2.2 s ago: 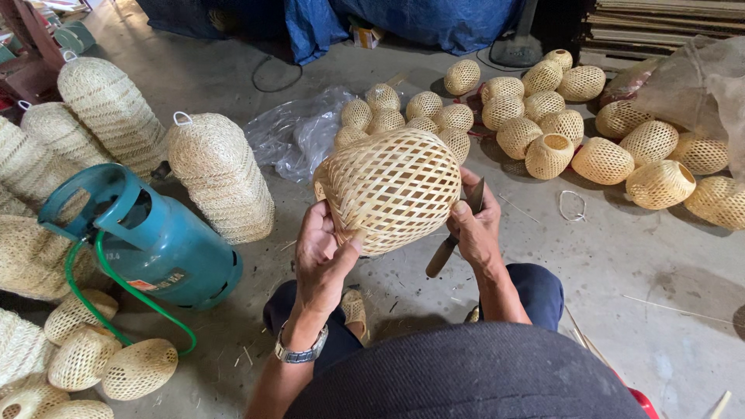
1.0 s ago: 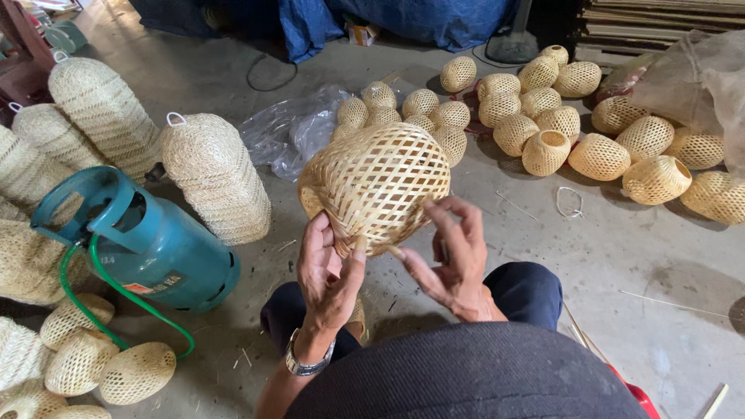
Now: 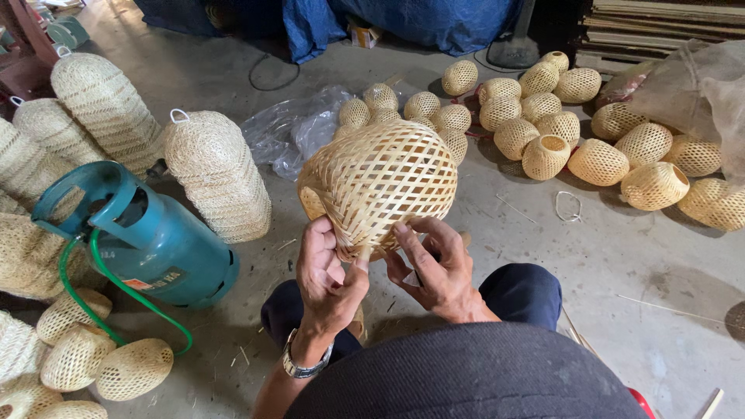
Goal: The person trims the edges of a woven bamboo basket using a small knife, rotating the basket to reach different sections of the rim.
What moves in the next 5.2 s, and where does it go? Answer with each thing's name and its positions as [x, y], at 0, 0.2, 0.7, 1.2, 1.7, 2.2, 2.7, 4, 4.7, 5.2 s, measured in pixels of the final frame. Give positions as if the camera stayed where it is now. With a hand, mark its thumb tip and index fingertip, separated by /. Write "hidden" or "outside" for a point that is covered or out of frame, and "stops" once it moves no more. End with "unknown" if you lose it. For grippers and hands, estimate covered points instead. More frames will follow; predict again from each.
woven bamboo basket: [378, 186] [377, 187] [370, 186] [371, 191] [379, 194] [374, 192] [380, 197] stops
small knife with wooden handle: [440, 256] [439, 256] [436, 258] [432, 259] [429, 261] [430, 265] hidden [458, 232] [465, 232] [459, 237]
left hand: [362, 260]/[346, 219] [363, 259]/[345, 216] [366, 264]/[347, 219] [359, 252]/[345, 220] [353, 248]/[342, 215] [343, 243]/[336, 212] [327, 233]/[330, 207] [341, 256]/[341, 211] [316, 230]/[328, 241] [325, 217]/[337, 205]
right hand: [391, 253]/[398, 226] [391, 250]/[399, 224] [387, 249]/[400, 221] [389, 245]/[397, 220] [387, 246]/[395, 221] [385, 256]/[388, 233] [447, 206]/[474, 168] [452, 206]/[450, 168] [442, 204]/[460, 164] [444, 199]/[439, 175]

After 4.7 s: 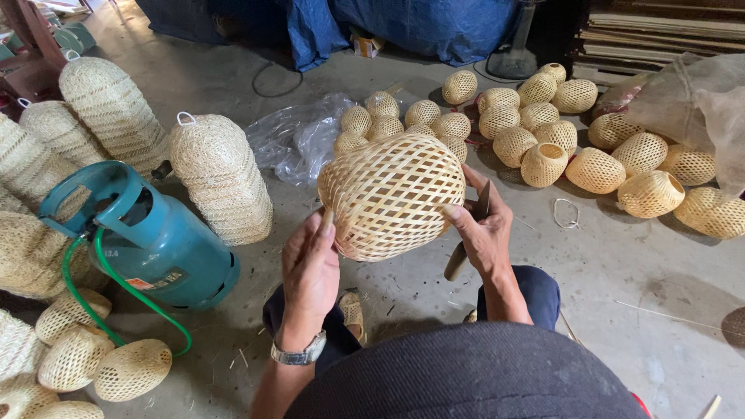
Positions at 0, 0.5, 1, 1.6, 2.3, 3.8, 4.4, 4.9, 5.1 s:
small knife with wooden handle: [468, 233] [462, 238] [462, 237] [467, 236] [465, 230] [459, 232] [465, 228] [477, 221] [479, 221]
left hand: [323, 229]/[334, 240] [331, 216]/[343, 204] [341, 220]/[348, 199] [341, 207]/[350, 191] [354, 225]/[350, 188] [376, 235]/[375, 207] [375, 237]/[379, 214] [368, 238]/[360, 205] [367, 244]/[354, 204]
right hand: [446, 205]/[463, 167] [448, 200]/[443, 178] [451, 202]/[448, 178] [441, 197]/[449, 173] [447, 198]/[455, 170] [475, 194]/[447, 179] [473, 197]/[459, 170] [476, 184]/[462, 166] [478, 181]/[461, 163]

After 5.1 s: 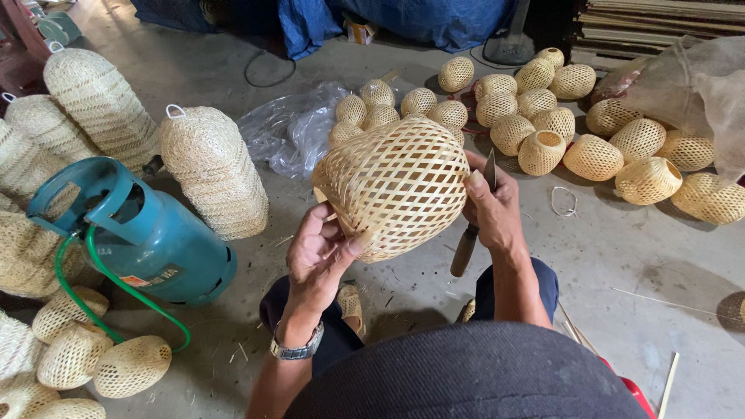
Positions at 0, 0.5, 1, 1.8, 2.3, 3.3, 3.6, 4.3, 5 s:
woven bamboo basket: [392, 187] [387, 194] [389, 196] [386, 197] [369, 188] [339, 172] [333, 170] [355, 184] [351, 181]
small knife with wooden handle: [474, 215] [471, 221] [469, 224] [471, 224] [474, 228] [482, 240] [466, 246] [460, 241] [454, 237]
left hand: [360, 241]/[347, 200] [358, 246]/[342, 204] [360, 253]/[347, 203] [361, 252]/[353, 205] [364, 248]/[349, 205] [364, 244]/[346, 216] [357, 241]/[338, 213] [350, 243]/[329, 200] [353, 253]/[329, 209]
right hand: [473, 175]/[456, 156] [462, 190]/[453, 160] [465, 191]/[453, 163] [453, 188]/[449, 160] [404, 236]/[412, 209] [407, 247]/[372, 211] [397, 253]/[361, 222] [406, 233]/[412, 216] [397, 246]/[392, 223]

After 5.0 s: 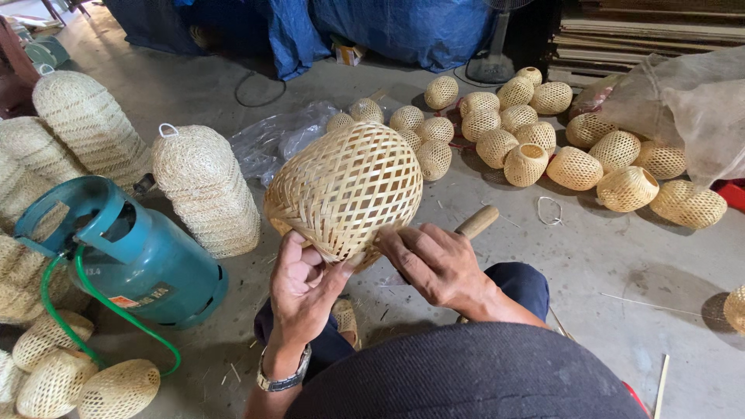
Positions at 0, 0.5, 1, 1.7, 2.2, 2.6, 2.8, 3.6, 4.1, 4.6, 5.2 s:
woven bamboo basket: [345, 193] [353, 200] [354, 197] [351, 199] [355, 197] [357, 198] [356, 194] [354, 195] [349, 190] [361, 194] [350, 192]
small knife with wooden handle: [445, 244] [442, 242] [437, 244] [427, 251] [425, 253] [421, 254] [420, 262] [436, 242] [432, 246] [423, 255] [417, 258]
left hand: [347, 263]/[324, 221] [347, 266]/[331, 225] [347, 268]/[325, 228] [341, 260]/[319, 224] [343, 264]/[320, 220] [338, 260]/[319, 215] [339, 261]/[319, 217] [343, 262]/[320, 217] [339, 260]/[316, 215] [312, 243]/[310, 207] [330, 253]/[308, 212]
right hand: [390, 255]/[385, 233] [381, 248]/[383, 234] [375, 250]/[381, 237] [389, 242]/[389, 225] [383, 248]/[383, 231] [379, 246]/[381, 228] [378, 251]/[378, 235] [385, 250]/[385, 232] [385, 267]/[388, 226] [388, 245]/[392, 224] [381, 250]/[385, 227]

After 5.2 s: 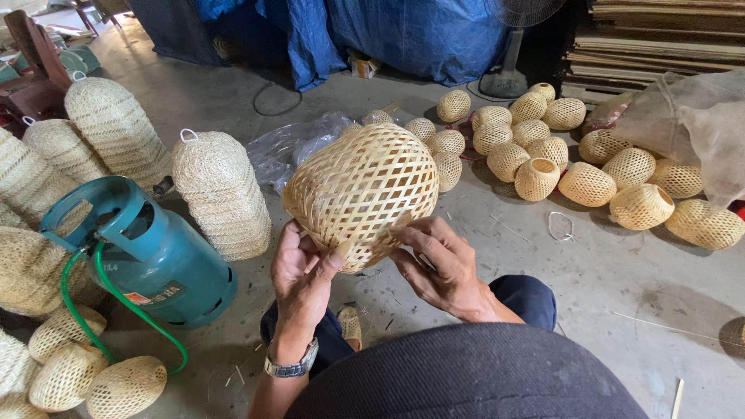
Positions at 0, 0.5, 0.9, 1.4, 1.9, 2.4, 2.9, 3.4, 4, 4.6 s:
woven bamboo basket: [362, 196] [359, 198] [359, 196] [356, 195] [355, 196] [352, 195] [350, 191] [347, 189] [346, 189] [352, 190]
small knife with wooden handle: [426, 262] [421, 264] [429, 259] [417, 267] [422, 262] [420, 266] [414, 276] [411, 277] [411, 277] [417, 280]
left hand: [341, 254]/[321, 214] [341, 258]/[325, 219] [350, 261]/[324, 221] [346, 259]/[321, 222] [348, 260]/[323, 225] [344, 260]/[317, 224] [344, 260]/[315, 226] [344, 272]/[315, 235] [343, 272]/[316, 235] [340, 270]/[311, 228]
right hand: [391, 253]/[395, 230] [385, 260]/[383, 231] [389, 273]/[380, 231] [389, 263]/[378, 234] [386, 265]/[379, 231] [383, 274]/[375, 237] [371, 277]/[372, 250] [367, 282]/[374, 256] [363, 286]/[371, 253] [366, 286]/[384, 250]

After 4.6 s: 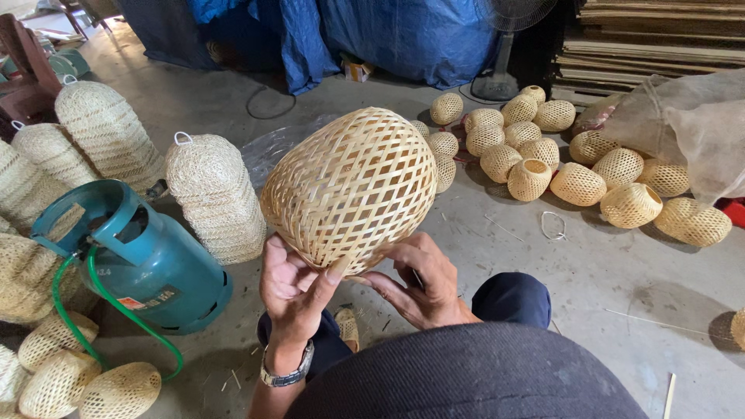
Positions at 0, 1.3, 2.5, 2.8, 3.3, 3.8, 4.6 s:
woven bamboo basket: [349, 189] [351, 193] [354, 193] [351, 189] [355, 193] [357, 196] [361, 199]
small knife with wooden handle: [414, 277] [404, 270] [408, 269] [410, 263] [411, 266] [442, 265] [446, 228]
left hand: [339, 268]/[309, 226] [343, 257]/[314, 224] [340, 253]/[319, 220] [344, 254]/[317, 222] [340, 253]/[316, 220] [325, 239]/[315, 210] [338, 235]/[329, 198]
right hand: [364, 283]/[382, 248] [361, 279]/[373, 243] [365, 294]/[370, 240] [369, 291]/[372, 238] [368, 298]/[367, 241] [424, 236]/[425, 206] [435, 191]/[416, 178]

